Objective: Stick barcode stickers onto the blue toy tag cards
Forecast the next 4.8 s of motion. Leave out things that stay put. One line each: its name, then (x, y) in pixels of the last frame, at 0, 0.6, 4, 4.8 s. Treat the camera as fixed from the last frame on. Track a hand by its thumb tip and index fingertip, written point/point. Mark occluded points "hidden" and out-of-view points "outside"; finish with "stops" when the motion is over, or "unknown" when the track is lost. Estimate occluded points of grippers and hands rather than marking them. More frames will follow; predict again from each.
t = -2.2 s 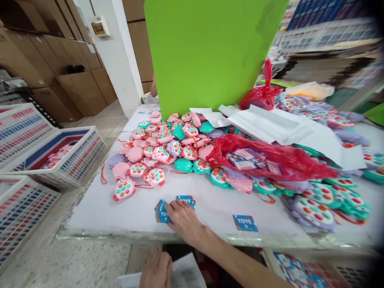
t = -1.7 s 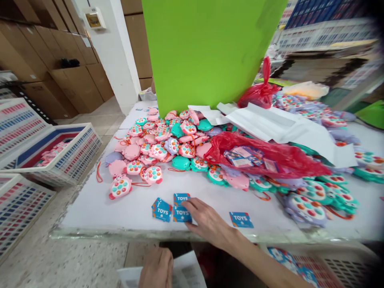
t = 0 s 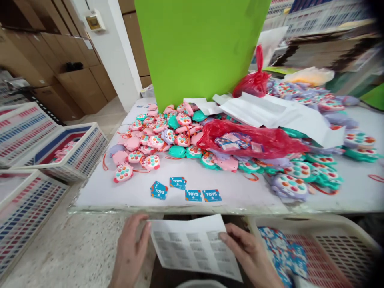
white barcode sticker sheet: (195, 247) (208, 276) outside (226, 285)
left hand: (155, 225)/(152, 221) (168, 282)/(161, 253) (161, 287)/(157, 279) (227, 258)/(232, 268)
right hand: (219, 234)/(218, 244) (240, 254)/(236, 238) outside/(249, 285) (242, 260)/(238, 264)

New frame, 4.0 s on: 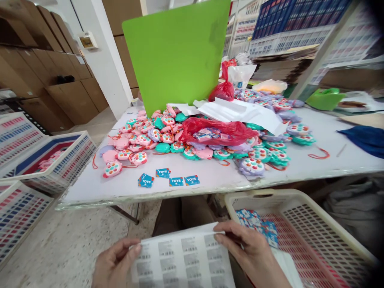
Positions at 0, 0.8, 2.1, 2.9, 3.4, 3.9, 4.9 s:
white barcode sticker sheet: (182, 262) (199, 243) (199, 219) (181, 203) (187, 201) (186, 196) (187, 221)
left hand: (142, 245)/(140, 245) (201, 224)/(205, 231) (158, 207)/(156, 215) (168, 182)/(165, 195) unknown
right hand: (215, 235)/(213, 234) (211, 221)/(210, 227) (221, 193)/(225, 205) (194, 190)/(192, 197) (226, 186)/(230, 201) (202, 188)/(198, 186) (190, 201)/(181, 198)

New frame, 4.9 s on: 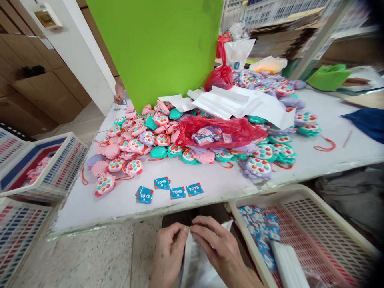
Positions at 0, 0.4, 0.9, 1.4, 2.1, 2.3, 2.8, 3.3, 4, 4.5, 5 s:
white barcode sticker sheet: (198, 262) (200, 260) (203, 262) (199, 258) (194, 256) (193, 253) (192, 251) (195, 235) (192, 228) stops
left hand: (188, 225)/(190, 242) (189, 226)/(191, 237) (191, 225)/(192, 242) (187, 222)/(187, 239) (184, 223)/(184, 238) (183, 221)/(184, 236) (180, 221)/(181, 235) (172, 219)/(178, 212) (174, 215)/(179, 216) (175, 213)/(179, 215) (176, 211)/(180, 211)
right hand: (198, 234)/(188, 231) (196, 229)/(194, 233) (200, 231)/(193, 231) (208, 236)/(198, 223) (203, 238)/(193, 227) (200, 237)/(190, 230) (202, 241)/(194, 238) (186, 185)/(185, 189) (180, 189)/(180, 194) stops

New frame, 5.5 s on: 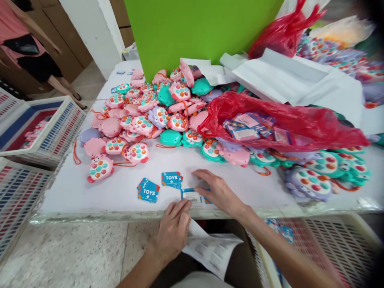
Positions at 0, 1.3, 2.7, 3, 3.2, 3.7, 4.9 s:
white barcode sticker sheet: (210, 250) (202, 276) hidden (199, 244) (227, 244) (220, 229) (223, 228)
blue TOYS tag card: (208, 198) (208, 198) (208, 198) (208, 198) (208, 198) (214, 195) (215, 195)
white barcode sticker: hidden hidden hidden (225, 222) (223, 197) (216, 196) (217, 196)
left hand: (187, 219)/(193, 215) (191, 236)/(189, 227) unknown
right hand: (195, 189)/(190, 180) (210, 245)/(198, 236) unknown

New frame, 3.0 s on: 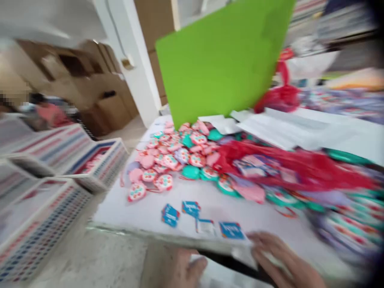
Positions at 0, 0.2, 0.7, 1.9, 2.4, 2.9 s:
white barcode sticker sheet: (219, 277) (249, 284) (243, 270) (246, 268) stops
white barcode sticker: (244, 256) (242, 231) (237, 232) stops
left hand: (209, 267)/(210, 263) (231, 282)/outside (233, 273)/(241, 282) (235, 267)/(242, 274) (237, 263)/(243, 270) (233, 256)/(237, 269)
right hand: (257, 247)/(250, 243) (249, 225)/(247, 230) (239, 224)/(238, 230) (238, 226)/(239, 232) (238, 226)/(239, 232) (234, 226)/(236, 229)

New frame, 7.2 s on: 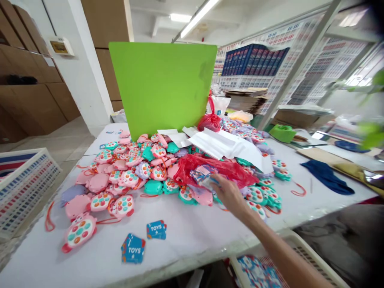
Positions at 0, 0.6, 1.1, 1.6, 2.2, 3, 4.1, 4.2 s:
white barcode sticker sheet: hidden hidden outside (186, 286) (199, 280) outside outside outside
blue TOYS tag card: hidden (156, 232) (179, 234) (187, 235) (184, 239) (179, 247) stops
blue TOYS tag card: hidden hidden hidden hidden (207, 234) (199, 242) stops
right hand: (214, 182)/(209, 178) (157, 237)/(155, 229) (181, 239)/(177, 231) (188, 242)/(185, 231) (207, 241)/(201, 229) (207, 280)/outside outside outside

